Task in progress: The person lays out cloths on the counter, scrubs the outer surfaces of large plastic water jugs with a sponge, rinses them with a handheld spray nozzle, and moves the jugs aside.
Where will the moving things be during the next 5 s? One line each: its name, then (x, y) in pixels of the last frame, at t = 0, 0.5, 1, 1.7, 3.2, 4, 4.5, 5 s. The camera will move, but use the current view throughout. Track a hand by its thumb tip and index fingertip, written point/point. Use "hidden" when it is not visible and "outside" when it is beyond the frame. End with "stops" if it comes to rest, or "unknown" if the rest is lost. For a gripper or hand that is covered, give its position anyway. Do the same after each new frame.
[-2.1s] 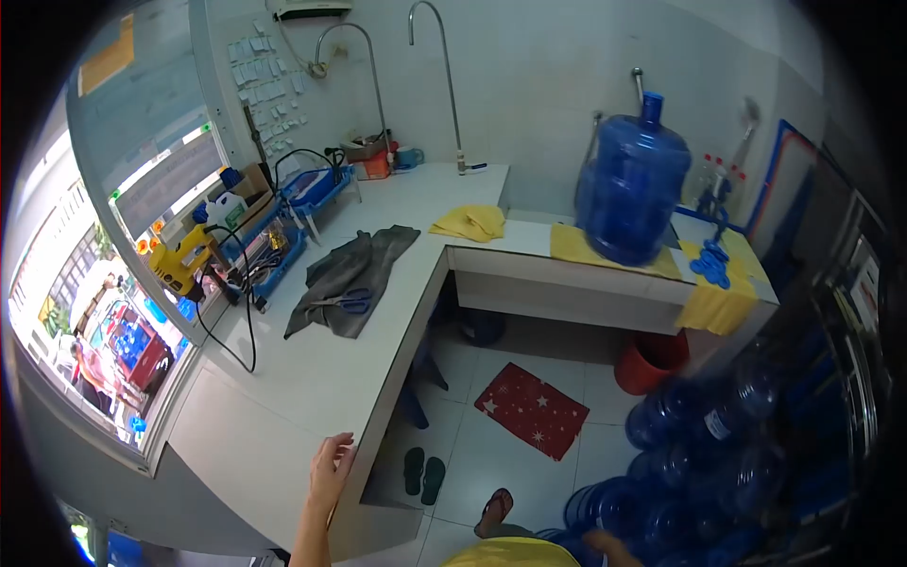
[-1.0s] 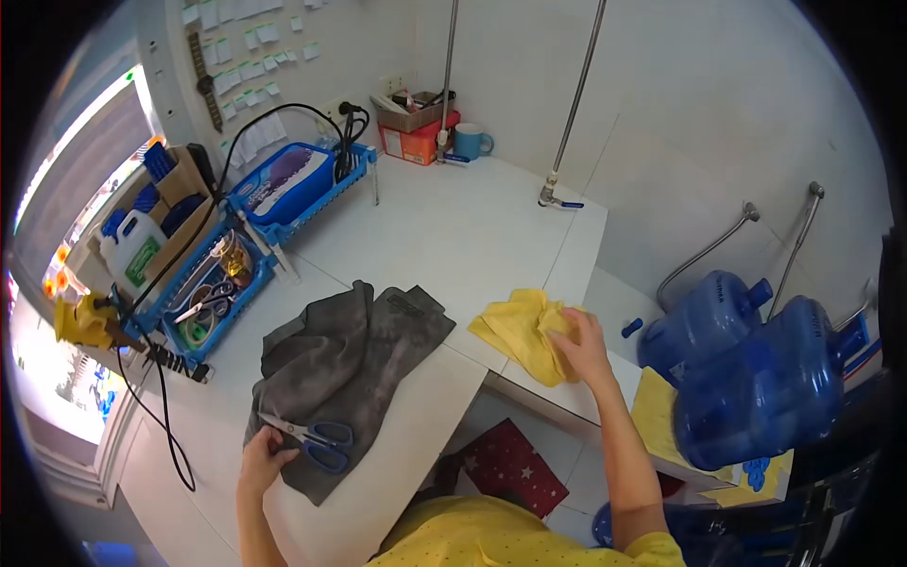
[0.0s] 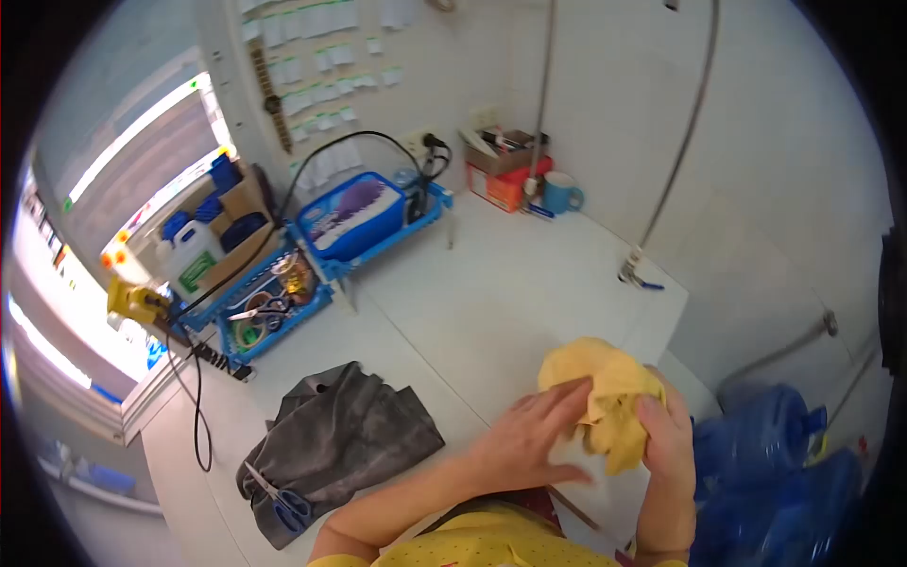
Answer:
yellow cloth: (607, 394) (559, 388) (615, 197) (529, 323) (529, 334) stops
blue-handled scissors: (278, 498) (278, 498) (278, 498) (278, 498) (278, 498) (287, 506) (382, 442) (572, 509)
left hand: (586, 463)/(593, 384) (489, 303)/(507, 292) (533, 139)/(537, 133) (430, 342)/(434, 338) (286, 411)/(275, 404) (260, 489)/(238, 466) (347, 438)/(316, 399) (574, 511)/(594, 454)
right hand: (647, 390)/(622, 375) (668, 360)/(668, 335) (727, 216)/(723, 201) (547, 425)/(545, 414) (415, 402)/(406, 390) (361, 473)/(344, 461) (374, 473)/(370, 443) (636, 558)/(646, 546)

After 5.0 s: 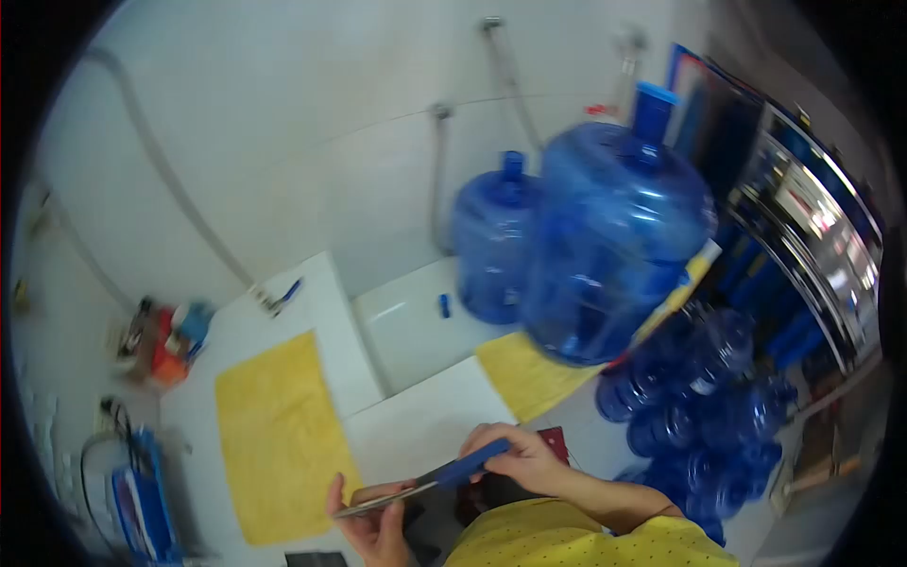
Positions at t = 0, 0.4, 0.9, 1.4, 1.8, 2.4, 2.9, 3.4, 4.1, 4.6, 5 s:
blue-handled scissors: (429, 481) (730, 321) (665, 143) (642, 148) (625, 152) (602, 157) (602, 157) (602, 157) hidden hidden hidden
blue water jug with cap: (612, 241) (612, 241) (612, 241) (612, 241) (595, 222) (208, 355) (151, 364) (173, 340) stops
left hand: (394, 507)/(336, 473) (501, 415)/(485, 373) (492, 232)/(434, 217) (683, 139)/(617, 81) (659, 121)/(589, 85) (123, 199)/(81, 218) (87, 275)/(62, 297) (111, 251)/(85, 271) outside outside outside
right hand: (483, 465)/(473, 452) (765, 313)/(757, 314) (676, 142)/(674, 142) (619, 140)/(617, 128) (611, 114)/(607, 102) (616, 97)/(609, 89) (603, 112)/(599, 104) (583, 125)/(581, 109) outside outside (235, 495)/outside

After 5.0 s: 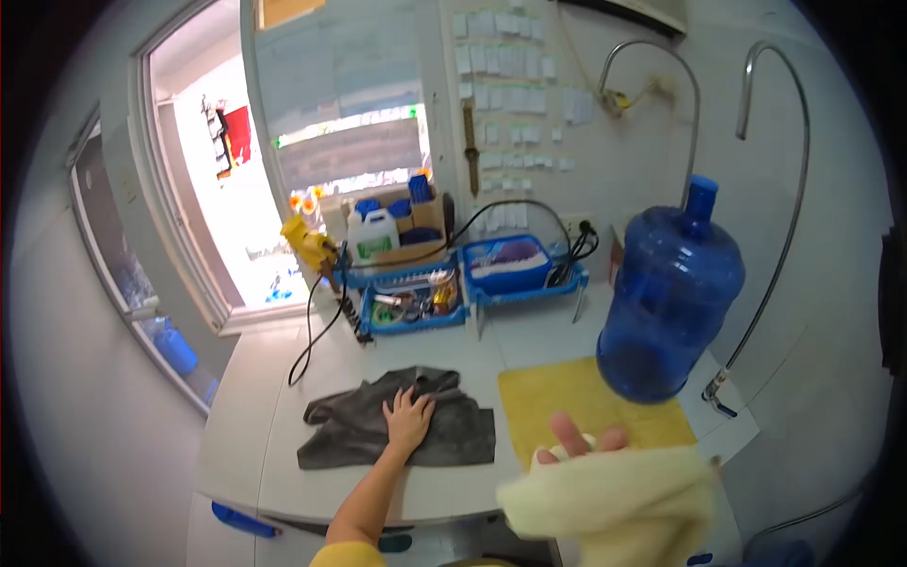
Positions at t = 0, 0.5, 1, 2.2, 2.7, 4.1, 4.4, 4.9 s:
large dark gray cloth: (383, 401) (391, 402) (388, 408) (403, 409) (400, 407) (588, 468) (693, 508) (728, 558)
pale yellow towel: (616, 503) outside outside hidden hidden hidden hidden hidden
left hand: (434, 405)/(429, 397) (438, 405)/(430, 394) (436, 408)/(425, 391) (394, 448)/(377, 428) (386, 427)/(382, 402) (572, 475)/(590, 441) (625, 533)/(644, 496) (746, 531)/(736, 530)
right hand: (665, 466)/(595, 455) (623, 556)/(583, 546) outside unknown

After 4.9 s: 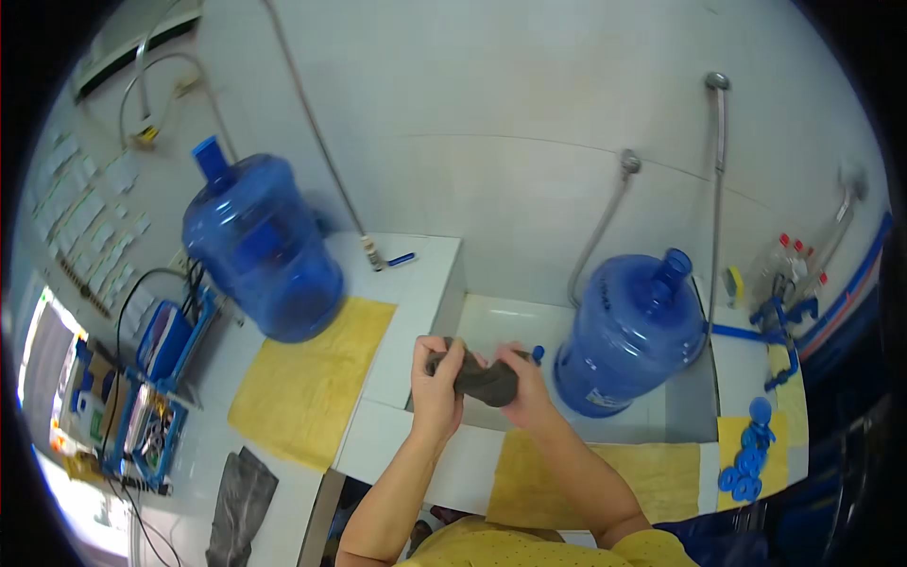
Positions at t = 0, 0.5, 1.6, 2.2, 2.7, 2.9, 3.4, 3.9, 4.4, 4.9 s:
large dark gray cloth: (479, 376) (520, 385) (548, 334) (524, 333) hidden hidden hidden (522, 369) (427, 365) (272, 463)
left hand: (458, 344)/(447, 353) (489, 354)/(515, 378) (572, 337)/(563, 323) (553, 368)/(557, 363) (552, 370)/(559, 365) (555, 378)/(563, 372) (564, 393)/(564, 392) (544, 405)/(547, 400) (421, 361)/(402, 338) (248, 519)/(226, 492)
right hand: (500, 350)/(505, 356) (525, 361)/(510, 365) (523, 285)/(506, 283) (484, 325)/(472, 329) (490, 340)/(483, 344) (491, 346)/(484, 350) (494, 370)/(481, 371) (499, 353)/(493, 350) (447, 360)/(446, 342) (261, 427)/(260, 432)

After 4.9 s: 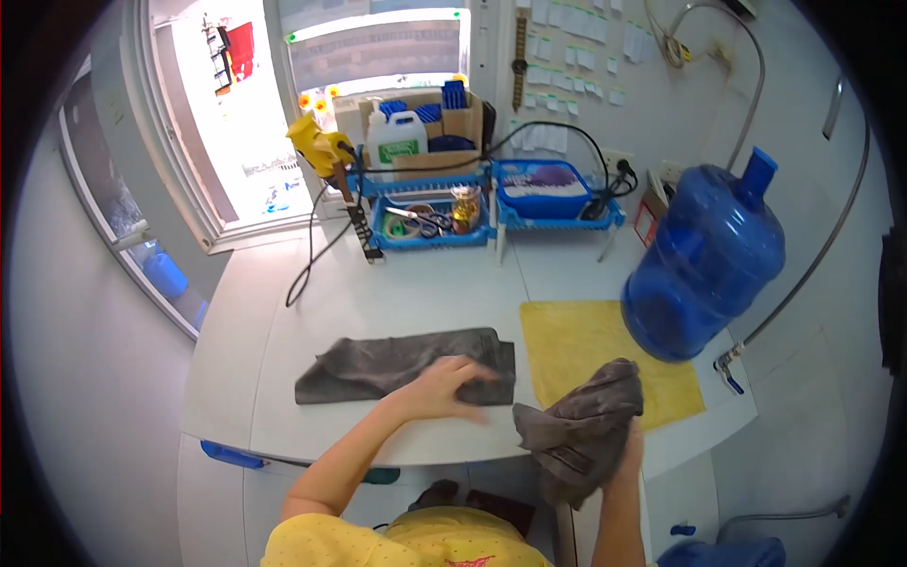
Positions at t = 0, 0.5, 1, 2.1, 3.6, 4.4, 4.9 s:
large dark gray cloth: (584, 430) (486, 413) (476, 403) (425, 379) (436, 240) (427, 358) (442, 372)
small dark gray cloth: (397, 369) (318, 359) (266, 319) stops
left hand: (472, 414)/(487, 375) (261, 348)/(267, 345) (402, 405)/(400, 386) (384, 372)/(373, 355) (318, 263)/(309, 255) (334, 424)/(332, 419) (362, 446)/(350, 431)
right hand: (620, 402)/(610, 402) (534, 387)/(539, 390) (513, 425)/(527, 415) (492, 378)/(490, 365) (538, 219)/(535, 207) (526, 413)/(515, 402) (408, 470)/(391, 443)

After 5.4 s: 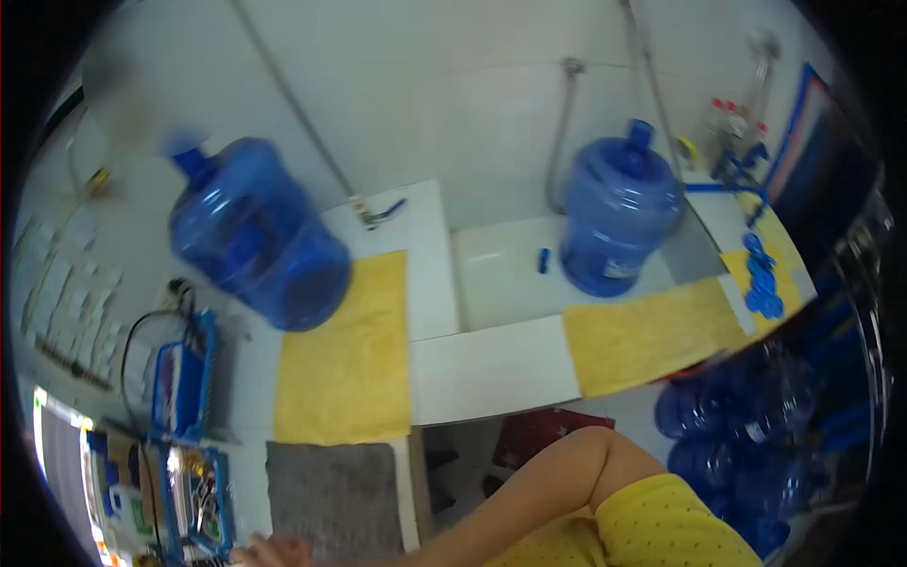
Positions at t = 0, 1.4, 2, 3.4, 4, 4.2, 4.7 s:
blue water jug with black lettering: (618, 213) (618, 213) (618, 213) (595, 149) (487, 166) (493, 173) (505, 188)
pale yellow towel: hidden (655, 387) (572, 443) hidden hidden hidden hidden

